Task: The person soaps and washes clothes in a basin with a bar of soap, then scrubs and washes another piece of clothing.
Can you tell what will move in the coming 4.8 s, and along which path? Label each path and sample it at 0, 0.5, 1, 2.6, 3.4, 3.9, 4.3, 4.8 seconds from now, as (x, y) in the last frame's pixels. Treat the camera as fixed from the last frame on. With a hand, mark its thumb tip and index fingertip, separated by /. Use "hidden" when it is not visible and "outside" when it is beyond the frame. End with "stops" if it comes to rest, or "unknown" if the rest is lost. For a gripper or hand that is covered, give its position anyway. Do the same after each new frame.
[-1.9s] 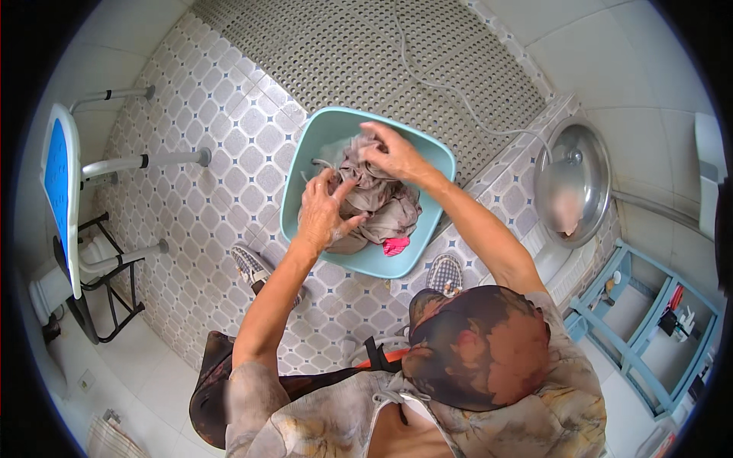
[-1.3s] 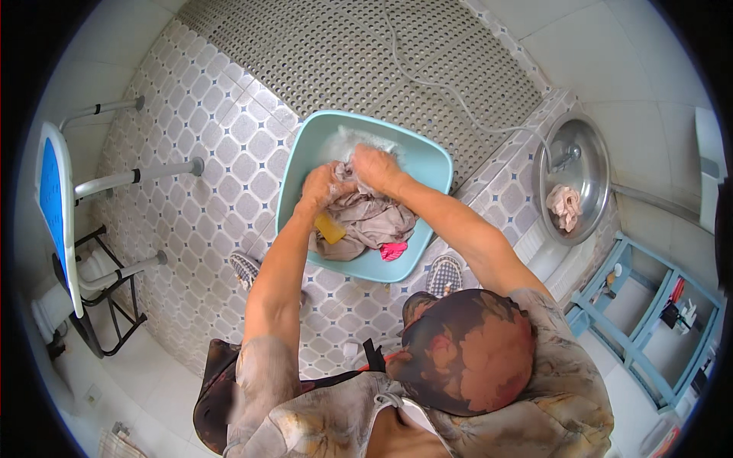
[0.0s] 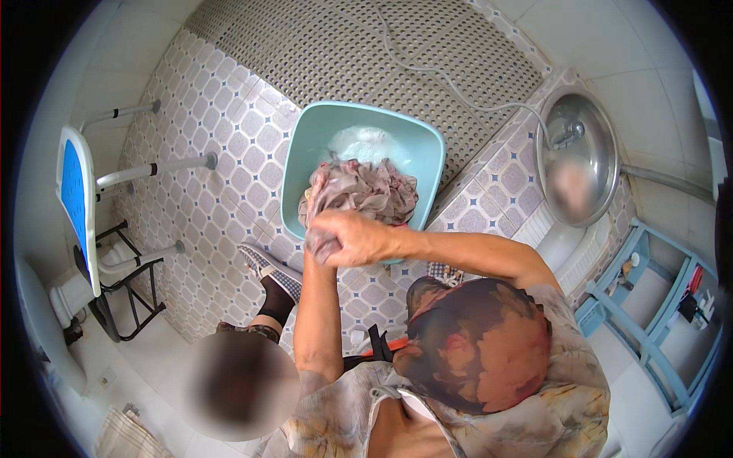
gray-pink floral garment: (349, 192) (347, 194) (343, 160) (340, 207) (360, 160) (347, 193) (338, 193) (365, 206)
left hand: (304, 188)/(334, 177) (321, 188)/(339, 175) (325, 173)/(321, 170) (322, 200)/(333, 183) (335, 188)/(320, 183) (334, 187)/(339, 166) (312, 178)/(334, 162) (376, 201)/(377, 186)
right hand: (325, 264)/(318, 241) (320, 205)/(330, 186) (375, 146)/(385, 130) (325, 208)/(327, 190) (391, 162)/(377, 149) (354, 223)/(345, 216) (349, 168)/(338, 160) (351, 175)/(342, 169)

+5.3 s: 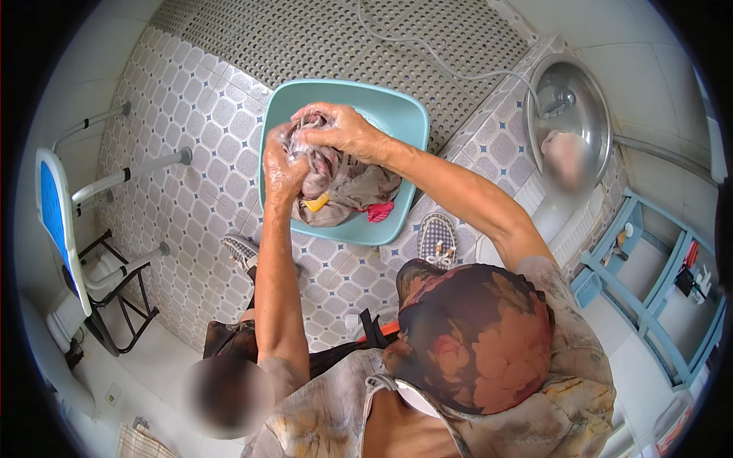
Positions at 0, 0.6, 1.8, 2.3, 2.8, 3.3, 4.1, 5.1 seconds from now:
gray-pink floral garment: (315, 155) (305, 168) (349, 204) (311, 197) (517, 157) (572, 124) (572, 117) (572, 117)
bright pink striped garment: (379, 211) (379, 211) (379, 211) (379, 211) (379, 211) (382, 208) (299, 221) (305, 149)
left hand: (304, 149)/(296, 126) (282, 170)/(285, 148) (362, 234)/(375, 227) (276, 162)/(279, 157) (339, 190)/(339, 184) (389, 210)/(372, 214) (257, 215)/(276, 193) (303, 161)/(314, 159)
right hand: (303, 139)/(296, 126) (308, 142)/(313, 135) (319, 182)/(321, 191) (311, 184)/(297, 190) (551, 167)/(530, 151) (573, 145)/(585, 129) (359, 204)/(333, 196) (331, 156)/(322, 158)

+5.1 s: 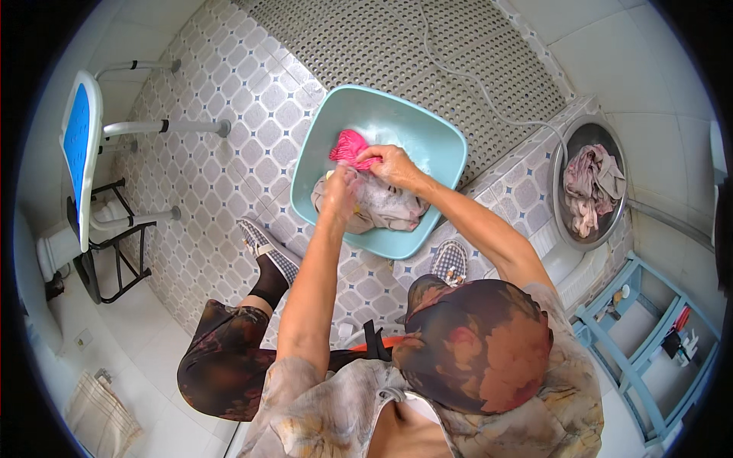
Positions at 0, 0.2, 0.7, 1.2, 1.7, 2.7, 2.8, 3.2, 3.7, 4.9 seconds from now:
bright pink striped garment: (353, 150) (346, 172) (356, 157) (363, 147) (352, 178) (372, 194) (377, 189) (362, 179) (363, 186) (369, 189)
left hand: (343, 162)/(352, 163) (339, 173)/(356, 163) (358, 171)/(372, 168) (324, 157)/(331, 157) (333, 175)/(342, 167) (351, 192)/(346, 172) (348, 190)/(346, 175) (329, 193)/(326, 190) (337, 188)/(342, 182) (344, 196)/(343, 188)
right hand: (371, 164)/(362, 164) (326, 205)/(318, 204) (358, 186)/(363, 181) (391, 135)/(391, 125) (320, 215)/(323, 215) (387, 175)/(383, 170) (392, 158)/(386, 156) (395, 128)/(388, 122) (381, 131)/(380, 111) (364, 200)/(367, 191)

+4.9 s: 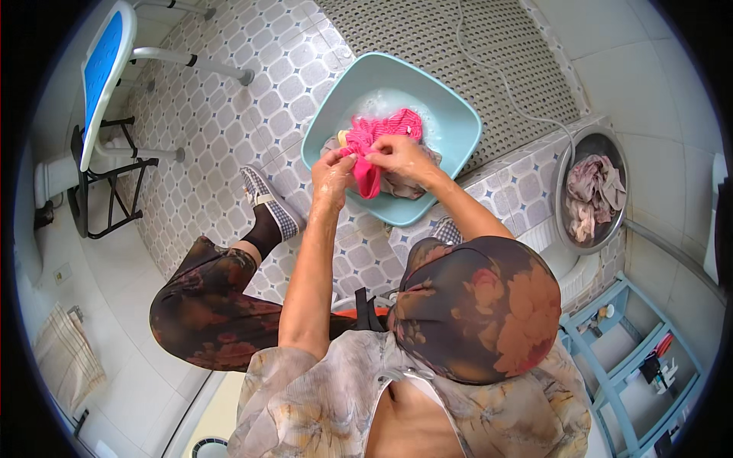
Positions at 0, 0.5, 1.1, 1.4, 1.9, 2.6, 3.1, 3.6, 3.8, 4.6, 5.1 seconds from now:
bright pink striped garment: (377, 143) (399, 122) (405, 136) (400, 166) (400, 174) (411, 149) (395, 153) (394, 144) (397, 150) (372, 143) (395, 168)
yellow soap bar: (344, 139) (344, 139) (344, 139) (344, 139) (369, 128) (403, 120) (386, 129) (354, 164) (368, 143) (433, 156) (433, 156)
left hand: (347, 156)/(348, 150) (341, 165)/(359, 145) (401, 194)/(422, 180) (404, 207)/(416, 196) (388, 189)/(393, 181) (337, 150)/(393, 150) (349, 149)/(371, 144) (361, 146)/(379, 146) (366, 147)/(382, 149) (341, 120)/(356, 125) (386, 139)/(397, 142)
right hand: (367, 161)/(371, 154) (450, 88)/(449, 88) (417, 92)/(423, 90) (373, 120)/(375, 112) (376, 147)/(359, 130) (374, 135)/(376, 117) (360, 153)/(357, 134) (337, 189)/(328, 154) (339, 162)/(337, 136) (380, 108)/(380, 123) (375, 134)/(379, 132)

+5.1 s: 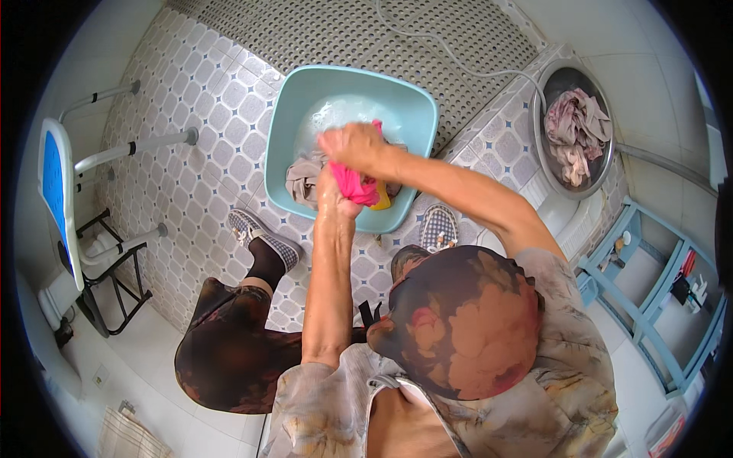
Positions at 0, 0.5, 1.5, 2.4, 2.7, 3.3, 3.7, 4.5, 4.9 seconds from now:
bright pink striped garment: (356, 179) (333, 164) (342, 136) (347, 183) (347, 183) (354, 194) (345, 196) (352, 177) (324, 163)
left hand: (337, 153)/(349, 151) (310, 178)/(317, 179) (312, 148)/(321, 150) (316, 160)/(331, 153) (323, 158)/(342, 151) (337, 163)/(348, 157) (326, 167)/(345, 157) (324, 161)/(345, 155) (288, 181)/(294, 182)
right hand: (324, 153)/(328, 148) (308, 186)/(313, 183) (350, 102)/(350, 105) (318, 169)/(324, 166) (331, 141)/(335, 140) (320, 166)/(329, 159) (318, 157)/(321, 155) (316, 126)/(325, 128) (355, 173)/(361, 161)

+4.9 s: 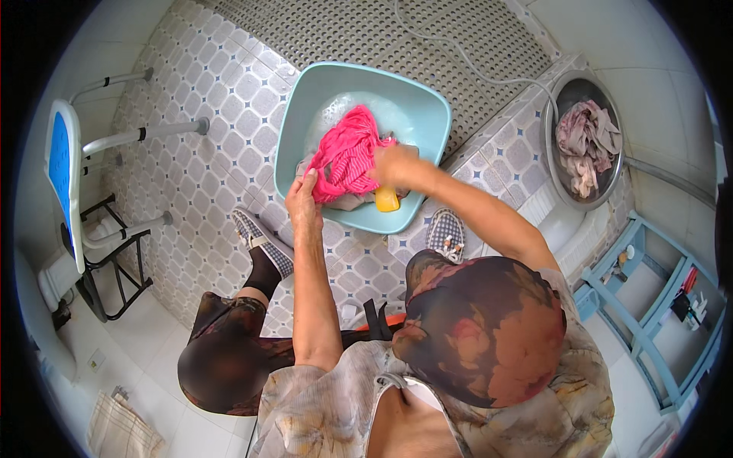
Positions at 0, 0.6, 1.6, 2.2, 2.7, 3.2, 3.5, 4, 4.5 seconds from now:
bright pink striped garment: (347, 155) (349, 151) (342, 155) (345, 160) (350, 168) (339, 115) (347, 116) (348, 149) (358, 164)
yellow soap bar: (387, 198) hidden (377, 173) (385, 188) stops
left hand: (309, 168)/(315, 169) (321, 181)/(321, 164) (307, 160)/(314, 159) (288, 166)/(301, 169) (303, 174)/(313, 175) (289, 121)/(286, 118) (329, 146)/(333, 145) (350, 158)/(349, 148) (343, 141)/(354, 142)
right hand: (377, 168)/(384, 156) (384, 184)/(375, 147) (369, 175)/(376, 153) (294, 222)/(306, 216) (311, 194)/(319, 186) (366, 99)/(367, 82) (376, 123)/(365, 107) (320, 177)/(331, 174) (347, 133)/(353, 131)

